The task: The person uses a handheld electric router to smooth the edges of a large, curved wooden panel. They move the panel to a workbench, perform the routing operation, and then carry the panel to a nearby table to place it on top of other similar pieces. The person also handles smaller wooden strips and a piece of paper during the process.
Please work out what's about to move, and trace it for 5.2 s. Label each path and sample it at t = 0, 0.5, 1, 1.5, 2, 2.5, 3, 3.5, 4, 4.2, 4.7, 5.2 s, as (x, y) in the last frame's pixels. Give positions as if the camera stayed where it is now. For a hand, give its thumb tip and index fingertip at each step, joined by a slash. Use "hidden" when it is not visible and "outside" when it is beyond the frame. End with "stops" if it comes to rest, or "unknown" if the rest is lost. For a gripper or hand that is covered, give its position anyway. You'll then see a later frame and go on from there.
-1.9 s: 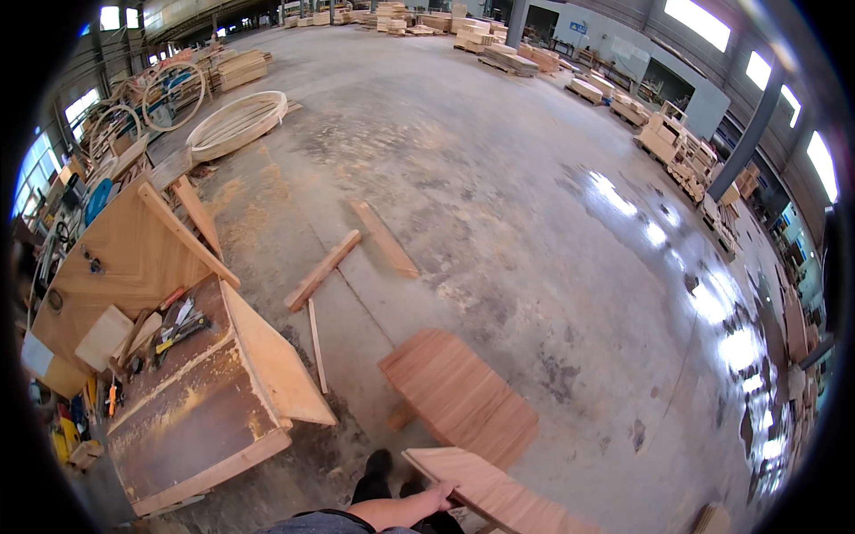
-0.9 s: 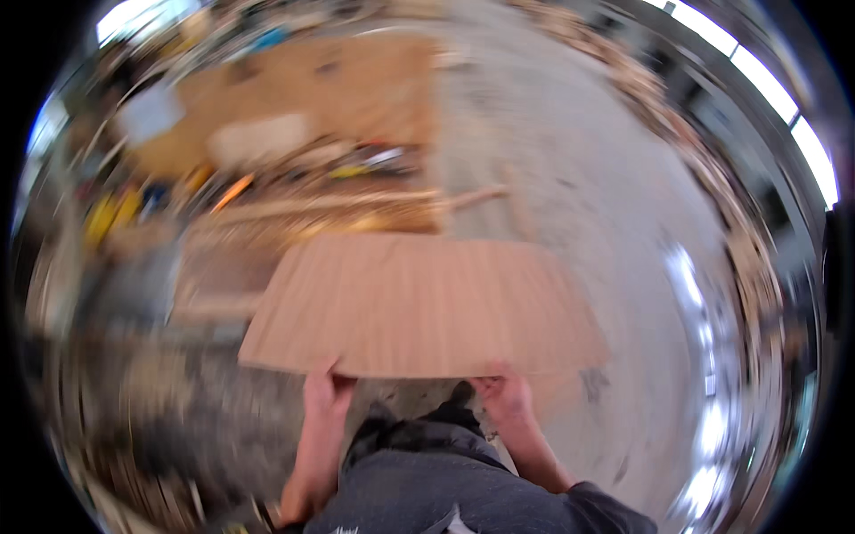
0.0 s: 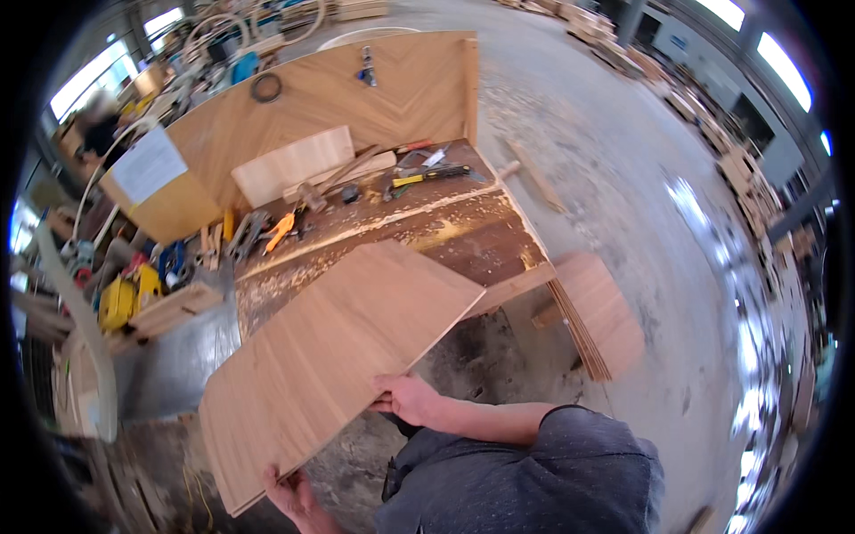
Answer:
large wooden panel with clipped corners: (327, 354) (309, 359) (313, 349) (302, 355) (296, 363) (297, 356) (265, 381) (185, 388) (206, 462) (206, 448) (179, 447) (160, 455)
large wooden panel with clipped corners: hidden hidden hidden hidden hidden hidden hidden hidden (175, 465) (179, 447) (156, 442) (137, 447)
left hand: (266, 467)/(267, 455) (242, 436)/(247, 423) (261, 421)/(269, 417) (257, 429)/(267, 428) (230, 438)/(225, 444) (224, 416)/(228, 429) (205, 443)/(213, 453) (238, 460)/(250, 463) outside outside (197, 532)/(206, 531) outside
right hand: (374, 381)/(367, 374) (334, 397)/(331, 391) (353, 386)/(355, 384) (363, 381)/(364, 383) (432, 335)/(451, 331) (416, 332)/(440, 329) (372, 366)/(393, 357) (118, 425)/(120, 406) (186, 458)/(181, 445) (194, 448)/(191, 434) (166, 442)/(162, 431) (145, 447)/(140, 437)

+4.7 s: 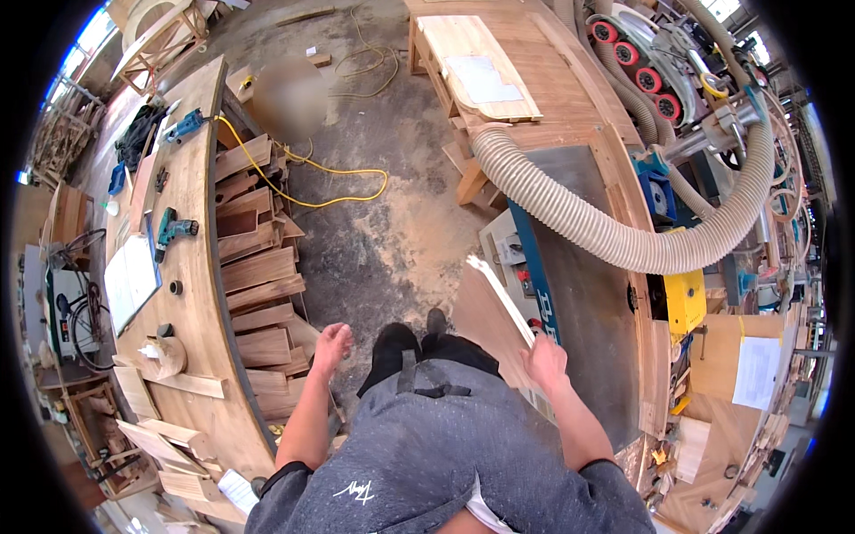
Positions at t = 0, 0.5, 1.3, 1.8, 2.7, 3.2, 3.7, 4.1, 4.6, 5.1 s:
large wooden panel with clipped corners: (492, 318) (448, 229) (442, 193) (437, 189) (465, 208) stops
large wooden panel with clipped corners: (505, 296) (461, 194) (449, 179) hidden hidden hidden hidden hidden hidden hidden
left hand: (346, 327)/(347, 327) (282, 332)/(285, 342) (268, 189)/(265, 193) (374, 74)/(375, 75) (500, 137)/(506, 146) (481, 114)/(486, 115) (405, 212)/(401, 207) (434, 265)/(431, 258) (467, 252)/(469, 248) (463, 266)/(467, 262)
right hand: (523, 351)/(538, 344) (480, 243)/(496, 237) (464, 222)/(476, 221) (444, 223)/(449, 228) (326, 168)/(325, 173) (336, 212)/(336, 219) (364, 226)/(363, 232) (401, 231)/(401, 232) (433, 256)/(439, 261) (446, 254)/(448, 256)

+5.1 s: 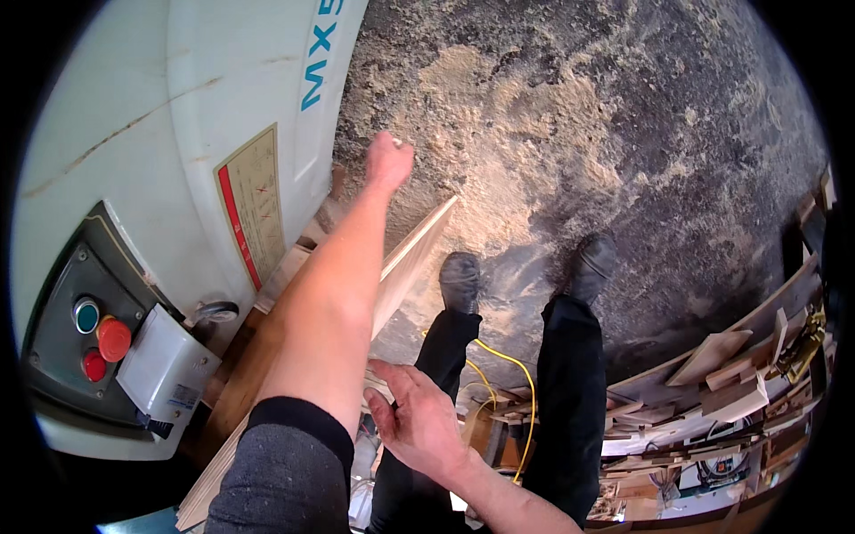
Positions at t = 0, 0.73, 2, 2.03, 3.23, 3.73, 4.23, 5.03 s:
left hand: (404, 147)/(390, 145) (458, 154)/(446, 156) (546, 219)/(540, 217) (545, 218)/(540, 219) (493, 453)/(486, 460) outside (212, 493)/(213, 495) (223, 479)/(232, 488)
right hand: (375, 394)/(379, 365) (392, 411)/(383, 386) (406, 448)/(402, 412) (406, 448)/(401, 414) (492, 489)/(509, 469) (499, 504)/(511, 487) (524, 493)/(533, 482) (400, 513)/(413, 502)

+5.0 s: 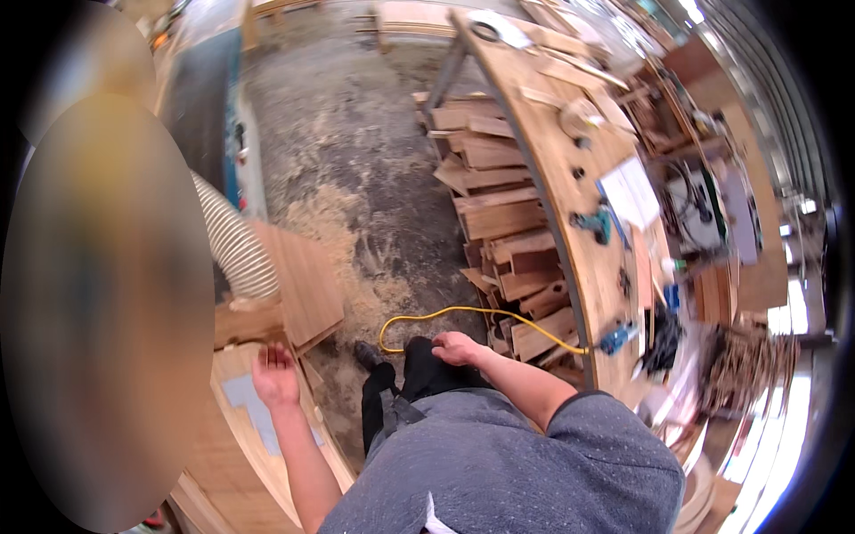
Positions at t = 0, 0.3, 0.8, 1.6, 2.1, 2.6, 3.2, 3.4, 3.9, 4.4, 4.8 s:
large wooden panel with clipped corners: (302, 283) (302, 283) (302, 283) (302, 283) (302, 283) (302, 283) (302, 283) (302, 283) (304, 271) (314, 251) (377, 263)
left hand: (255, 356)/(264, 349) (289, 374)/(299, 377) (375, 360)/(382, 367) (408, 417)/(409, 418) (384, 438)/(383, 438) (355, 447)/(352, 445) (317, 333)/(283, 331) (305, 314)/(281, 324) (311, 324)/(290, 328) (352, 318)/(324, 307) (348, 314)/(354, 317)
right hand: (435, 351)/(435, 343) (446, 351)/(446, 344) (543, 300)/(539, 298) (575, 212)/(570, 231) (577, 211)/(568, 226) (542, 283)/(540, 285) (515, 378)/(514, 380) (487, 363)/(485, 366) (325, 306)/(330, 299) (308, 285)/(322, 274) (401, 270)/(399, 261)

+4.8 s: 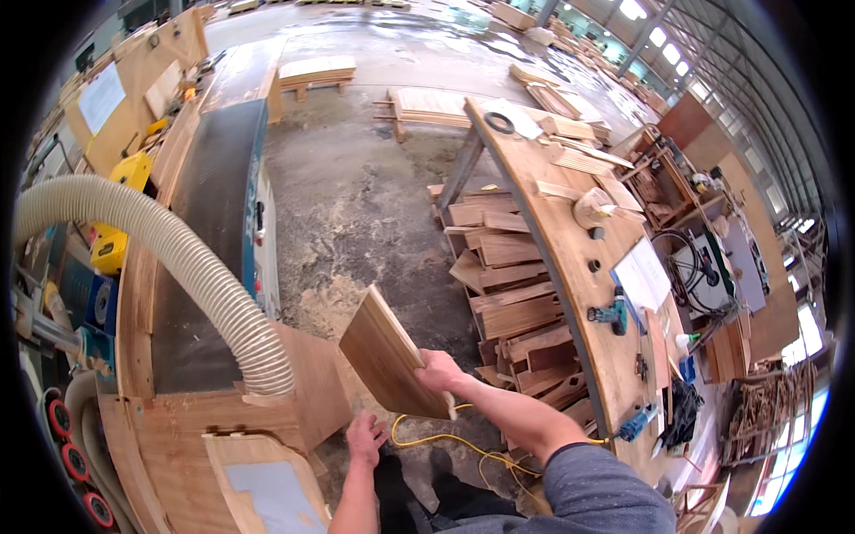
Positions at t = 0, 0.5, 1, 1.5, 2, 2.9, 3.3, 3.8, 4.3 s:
large wooden panel with clipped corners: (394, 360) (511, 417) (557, 412) (478, 376) (309, 485) (241, 509) (241, 509) (240, 504) (240, 499)
left hand: (363, 412)/(369, 413) (423, 421)/(447, 419) (500, 444)/(505, 428) (514, 512)/(482, 477) outside outside outside outside outside
right hand: (421, 371)/(418, 361) (613, 432)/(592, 424) (675, 442)/(671, 438) (653, 384)/(649, 363) (498, 463)/(471, 440) (311, 510)/(312, 506) (309, 502)/(327, 504) (276, 455)/(270, 431) (286, 452)/(285, 425)

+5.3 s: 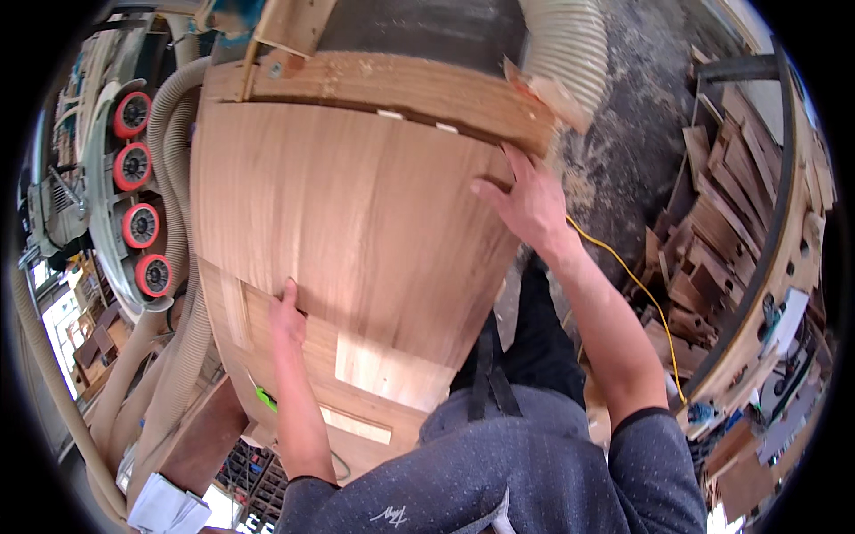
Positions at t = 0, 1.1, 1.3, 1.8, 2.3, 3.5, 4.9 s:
large wooden panel with clipped corners: (354, 227) (351, 219) (344, 206) (351, 215) (353, 202) (323, 206) (323, 206)
blue handheld electric router: (701, 413) (701, 413) (701, 413) (701, 413) (701, 413) (744, 350) (627, 387)
left hand: (287, 280)/(293, 283) (294, 288)/(294, 293) (294, 283)/(295, 289) (283, 263)/(289, 264) (377, 229)/(346, 211) (725, 426)/(731, 383) outside/(647, 527)
right hand: (481, 183)/(508, 146) (392, 258)/(372, 199) (409, 234)/(399, 181) (445, 258)/(436, 218) (689, 374)/(702, 375) (744, 397)/(749, 361) (559, 384)/(593, 339)

